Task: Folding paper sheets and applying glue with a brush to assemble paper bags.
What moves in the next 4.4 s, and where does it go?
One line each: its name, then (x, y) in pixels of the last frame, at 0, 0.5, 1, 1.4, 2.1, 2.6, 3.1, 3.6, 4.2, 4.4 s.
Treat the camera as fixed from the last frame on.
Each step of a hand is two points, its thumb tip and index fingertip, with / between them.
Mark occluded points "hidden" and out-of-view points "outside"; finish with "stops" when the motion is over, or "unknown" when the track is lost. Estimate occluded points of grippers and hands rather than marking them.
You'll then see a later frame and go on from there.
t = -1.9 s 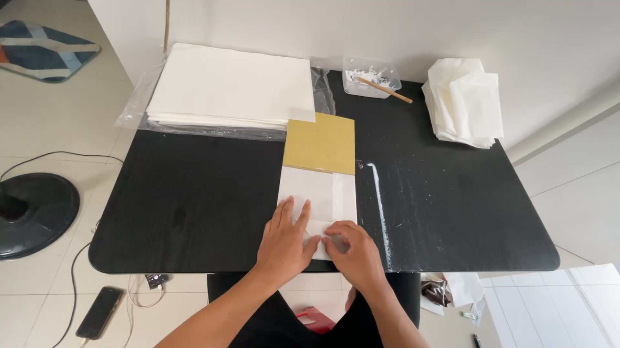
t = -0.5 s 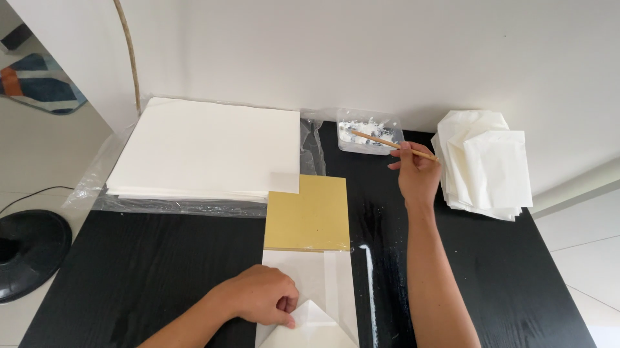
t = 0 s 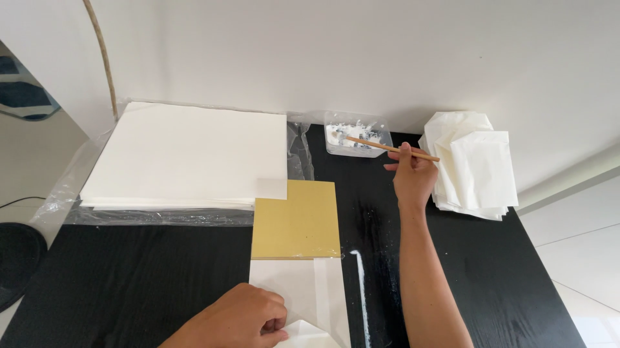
wooden glue brush: (389, 148) (395, 149) (440, 157) (399, 207) (317, 282) (341, 279) (333, 281) (318, 286) (323, 287) (346, 279)
partly folded white paper bag: (300, 311) (299, 307) (296, 321) (296, 331) stops
right hand: (406, 143)/(397, 149) (412, 144)/(403, 150) (474, 138)/(456, 148) (419, 171)/(406, 167) (319, 267)/(318, 270) (346, 263)/(343, 260) (336, 266)/(338, 262) (315, 277)/(319, 274) (319, 278)/(324, 275) (347, 268)/(348, 263)

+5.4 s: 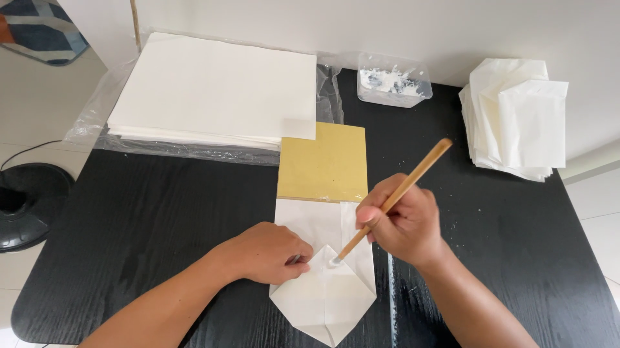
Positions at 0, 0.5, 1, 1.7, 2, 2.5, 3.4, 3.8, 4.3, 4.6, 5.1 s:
wooden glue brush: (390, 201) (382, 206) (392, 202) (397, 200) (392, 207) (414, 207) (412, 215) (425, 211) (418, 186) (365, 200) (370, 201)
left hand: (305, 268)/(291, 273) (304, 268)/(286, 270) (304, 267)/(291, 272) (303, 267)/(292, 272) (304, 267)/(292, 271) (302, 266)/(291, 270) (299, 270)/(293, 269) (298, 278)/(293, 270) (296, 285)/(283, 279) stops
right hand: (354, 212)/(365, 207) (355, 216)/(364, 211) (360, 208)/(369, 208) (364, 205)/(374, 206) (359, 210)/(368, 210) (383, 210)/(386, 212) (387, 218)/(389, 218) (397, 223)/(399, 213) (387, 214)/(393, 202) (343, 224)/(350, 214) (343, 223)/(351, 217)

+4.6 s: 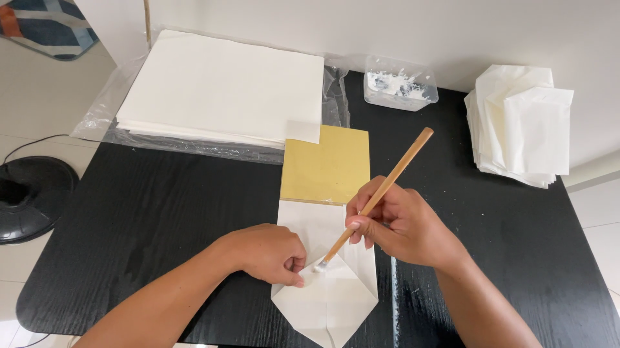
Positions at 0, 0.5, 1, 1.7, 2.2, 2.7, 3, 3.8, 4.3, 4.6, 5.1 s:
wooden glue brush: (374, 199) (378, 200) (390, 197) (383, 205) (382, 208) (382, 202) (416, 184) (393, 189) (396, 192) (424, 177) (423, 180)
right hand: (351, 223)/(358, 213) (351, 222)/(359, 216) (358, 216)/(367, 211) (350, 226)/(363, 218) (347, 233)/(362, 222) (352, 220)/(367, 215) (376, 199)/(393, 198) (367, 210)/(374, 207) (376, 213)/(384, 212) (396, 199)/(406, 197) (395, 202)/(401, 199)

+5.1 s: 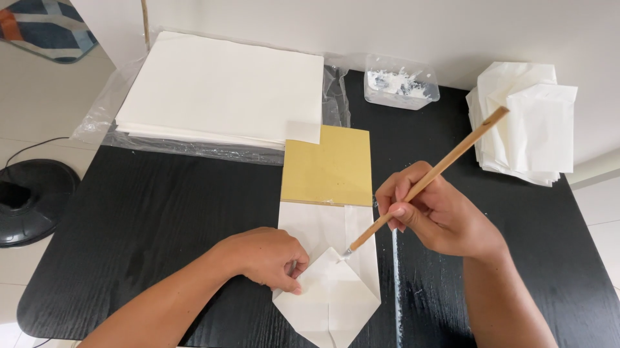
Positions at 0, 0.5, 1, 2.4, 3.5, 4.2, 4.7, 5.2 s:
wooden glue brush: (424, 182) (428, 185) (401, 200) (404, 197) (387, 206) (390, 207) (409, 196) (423, 188)
right hand: (396, 205)/(402, 201) (395, 212)/(404, 207) (376, 225)/(381, 220) (375, 219)/(383, 213) (364, 227)/(371, 225) (367, 229)/(373, 226) (374, 215)/(383, 209) (389, 211)/(395, 205)

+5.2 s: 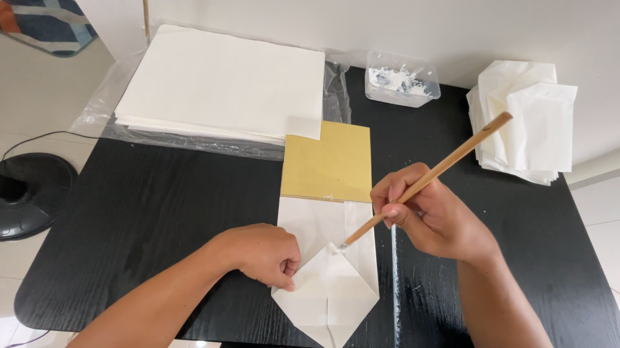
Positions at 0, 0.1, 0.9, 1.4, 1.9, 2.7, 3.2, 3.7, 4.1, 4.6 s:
wooden glue brush: (424, 181) (409, 191) (492, 124) (443, 94) (429, 102) (430, 106) (430, 106) (430, 106) (430, 106) (434, 96)
left hand: (289, 287)/(278, 281) (289, 287)/(278, 281) (289, 288)/(276, 283) (289, 289)/(281, 280) (291, 288)/(291, 279) (296, 290)/(311, 273) (302, 322)/(330, 292) (328, 337)/(329, 304) (330, 296)/(331, 279) (333, 330)/(324, 292)
right hand: (390, 205)/(396, 199) (385, 219)/(388, 213) (456, 129)/(461, 128) (430, 89)/(432, 86) (411, 121)/(430, 109) (350, 285)/(337, 265) (357, 306)/(331, 289) (343, 347)/(329, 290) (349, 295)/(347, 262) (451, 100)/(448, 102)

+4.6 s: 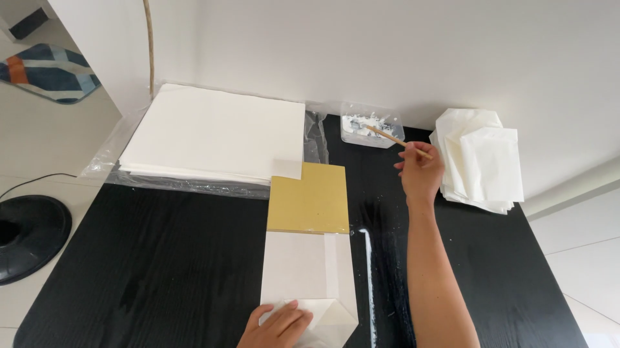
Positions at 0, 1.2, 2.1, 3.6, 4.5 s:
wooden glue brush: (397, 141) (419, 130) (462, 242) outside outside
partly folded white paper bag: (310, 288) (312, 284) (310, 300) stops
left hand: outside/(310, 320) (301, 324)/(308, 316) outside outside/(300, 308) outside/(300, 313)
right hand: (410, 145)/(408, 146) (439, 135)/(431, 134) (560, 242)/(524, 237) outside outside

